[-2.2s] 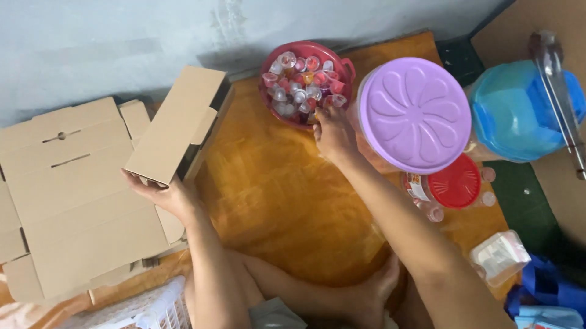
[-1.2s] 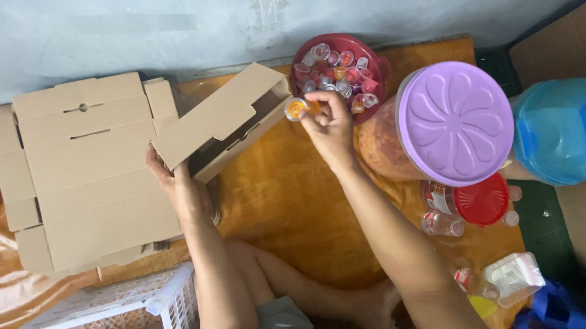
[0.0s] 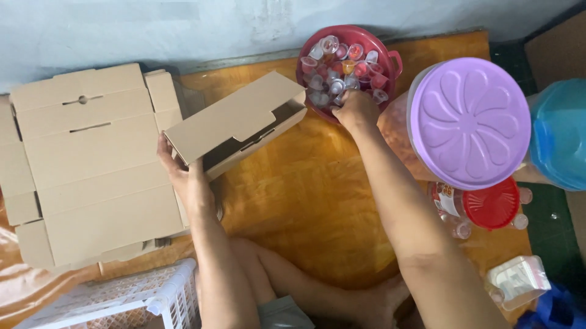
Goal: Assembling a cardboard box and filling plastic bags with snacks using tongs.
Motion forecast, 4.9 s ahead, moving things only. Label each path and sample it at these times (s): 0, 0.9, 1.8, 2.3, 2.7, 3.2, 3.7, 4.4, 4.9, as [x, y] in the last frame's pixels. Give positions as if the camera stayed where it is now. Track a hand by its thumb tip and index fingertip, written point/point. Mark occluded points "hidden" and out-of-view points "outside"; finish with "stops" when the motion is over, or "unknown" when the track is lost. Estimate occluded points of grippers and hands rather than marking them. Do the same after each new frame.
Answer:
folded brown cardboard box: [235, 123] [241, 121] [273, 144] [287, 166] [280, 161] stops
left hand: [202, 143]/[163, 135] [199, 141]/[170, 131] [235, 161]/[205, 125] [268, 194]/[230, 149] [264, 199]/[225, 160] [280, 169]/[268, 160] [481, 282]/[485, 294] [392, 298]/[389, 291] [374, 286]/[372, 284]
right hand: [333, 110]/[342, 104] [341, 108]/[342, 97] [333, 146]/[338, 134] [335, 177]/[345, 161] [338, 194]/[347, 170] [567, 283]/[562, 260] [491, 247]/[490, 237] [505, 270]/[507, 270] [484, 277]/[486, 271]

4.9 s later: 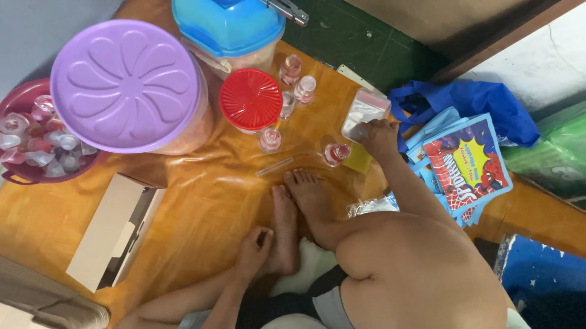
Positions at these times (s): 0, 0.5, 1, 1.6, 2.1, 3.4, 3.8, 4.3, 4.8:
small clear plastic bag: [364, 119] [364, 120] [370, 112] [397, 99] [230, 168] [144, 223] [148, 230] [135, 225] [133, 232]
left hand: [270, 236]/[270, 234] [268, 233]/[268, 233] [267, 231]/[268, 232] [264, 229]/[266, 227] [226, 178]/[228, 162] [165, 225]/[166, 228] [136, 236]/[153, 238] [139, 236]/[152, 241] [136, 239]/[149, 243]
right hand: [361, 134]/[361, 127] [361, 135]/[363, 126] [368, 130]/[366, 128] [393, 104]/[390, 99] [237, 201]/[238, 197] [184, 222]/[178, 213] [174, 218]/[168, 216] stops

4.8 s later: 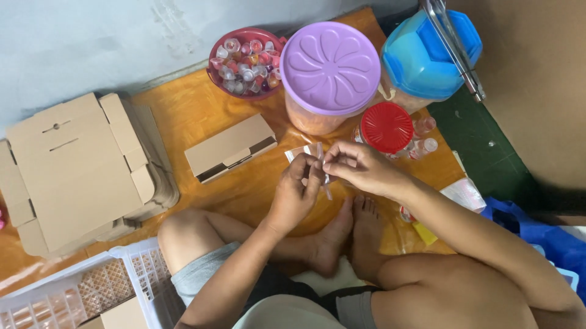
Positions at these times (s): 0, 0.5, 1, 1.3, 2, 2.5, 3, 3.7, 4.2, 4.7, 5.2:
small clear plastic bag: [310, 159] [323, 160] [314, 160] [315, 157] [302, 151] [328, 139] [316, 140] [335, 163] [333, 165] [317, 153] [323, 159]
left hand: [318, 164]/[320, 172] [328, 162]/[324, 169] [323, 168]/[329, 178] [326, 162]/[332, 173] [326, 155]/[320, 167] [308, 145]/[293, 136] [283, 143]/[289, 153] [343, 188]/[340, 126] [337, 184]/[335, 133] [330, 166]/[317, 145] [331, 170]/[324, 146]
right hand: [329, 171]/[325, 166] [329, 175]/[330, 167] [331, 170]/[337, 159] [334, 168]/[337, 160] [329, 161]/[331, 159] [356, 147]/[334, 137] [345, 149]/[338, 123] [348, 166]/[328, 160] [335, 178]/[336, 150] [332, 179]/[324, 158] [344, 165]/[329, 163]

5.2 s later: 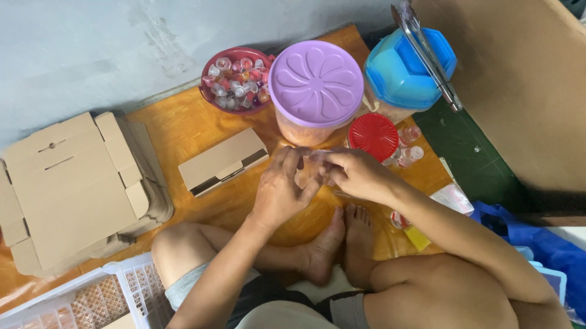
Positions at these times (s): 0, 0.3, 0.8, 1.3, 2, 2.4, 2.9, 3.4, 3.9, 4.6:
small clear plastic bag: [311, 164] [316, 166] [314, 184] [316, 184] [314, 185] [312, 180] [285, 187] [285, 201] [277, 205] [272, 205]
metal tongs: [426, 58] [426, 58] [426, 58] [426, 58] [426, 58] [426, 58] [426, 58] [416, 39] [301, 91] [280, 107]
round purple lid: [316, 83] [316, 83] [316, 83] [316, 83] [316, 83] [316, 83] [316, 83] [316, 83] [316, 83] [316, 68]
left hand: [319, 175]/[311, 152] [328, 195]/[311, 138] [320, 199]/[322, 152] [313, 204]/[320, 157] [318, 209]/[323, 151] [316, 204]/[322, 171] [294, 204]/[284, 162] [302, 223]/[287, 174] [293, 224]/[279, 181] [290, 226]/[273, 179]
right hand: [332, 170]/[318, 168] [327, 175]/[315, 167] [316, 196]/[314, 182] [320, 198]/[315, 178] [317, 201]/[321, 188] [310, 200]/[315, 186] [334, 128]/[333, 113] [430, 74]/[444, 66] [328, 123]/[336, 99] [322, 115]/[322, 112]

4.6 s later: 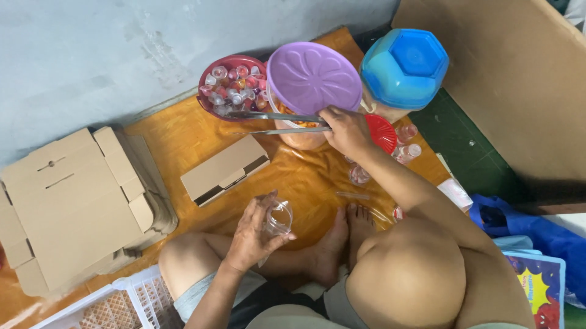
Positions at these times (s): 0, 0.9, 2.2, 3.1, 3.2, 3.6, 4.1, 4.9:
small clear plastic bag: [277, 218] [282, 219] [274, 221] [267, 210] [267, 204] [277, 159] [284, 133] [289, 128]
metal tongs: [282, 122] [358, 67] [340, 103] [343, 95] [344, 96] [358, 108] [353, 137] [374, 126]
round purple lid: [314, 79] [416, 50] [424, 55] stops
orange snack stick: hidden hidden hidden [325, 90] [321, 91] [323, 86] [289, 123] hidden
left hand: [296, 239]/[277, 192] [298, 238]/[276, 190] [293, 239]/[266, 195] [289, 225]/[260, 181] [287, 218]/[258, 173] [293, 177]/[268, 134] [298, 147]/[274, 110] [305, 138]/[280, 104]
right hand: [322, 124]/[322, 121] [398, 94]/[398, 79] [365, 105]/[372, 108] [372, 101]/[375, 102] [369, 104]/[374, 104] [388, 124]/[390, 118] [395, 155]/[394, 142] [408, 150]/[410, 133]

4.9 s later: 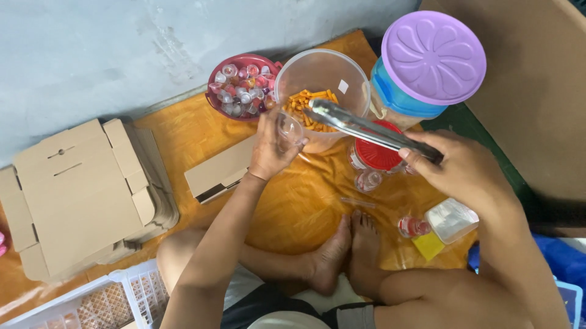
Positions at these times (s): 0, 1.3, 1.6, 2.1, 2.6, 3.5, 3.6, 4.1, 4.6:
small clear plastic bag: [289, 130] [271, 184] [269, 183] [268, 182] [267, 157] [274, 171] [275, 177] [277, 206] [282, 210]
metal tongs: [371, 131] [340, 102] [335, 100] [346, 99] [350, 113] [364, 108] [358, 107] [351, 100] [351, 101]
orange snack stick: hidden hidden hidden hidden hidden [273, 170] [273, 174] [276, 200] [281, 205]
left hand: [306, 140]/[281, 105] [289, 194]/[264, 157] [287, 193]/[264, 158] [286, 193]/[262, 158] [282, 165]/[256, 133] [293, 181]/[263, 145] [294, 187]/[264, 152] [293, 217]/[271, 182] [294, 220]/[278, 187]
right hand: [409, 156]/[412, 137] [357, 102]/[362, 104] [358, 104]/[357, 105] [368, 105]/[374, 106] [385, 132]/[385, 121] [391, 131]/[398, 115] [382, 125]/[390, 110] [372, 101]/[378, 101] [377, 101]/[383, 106]

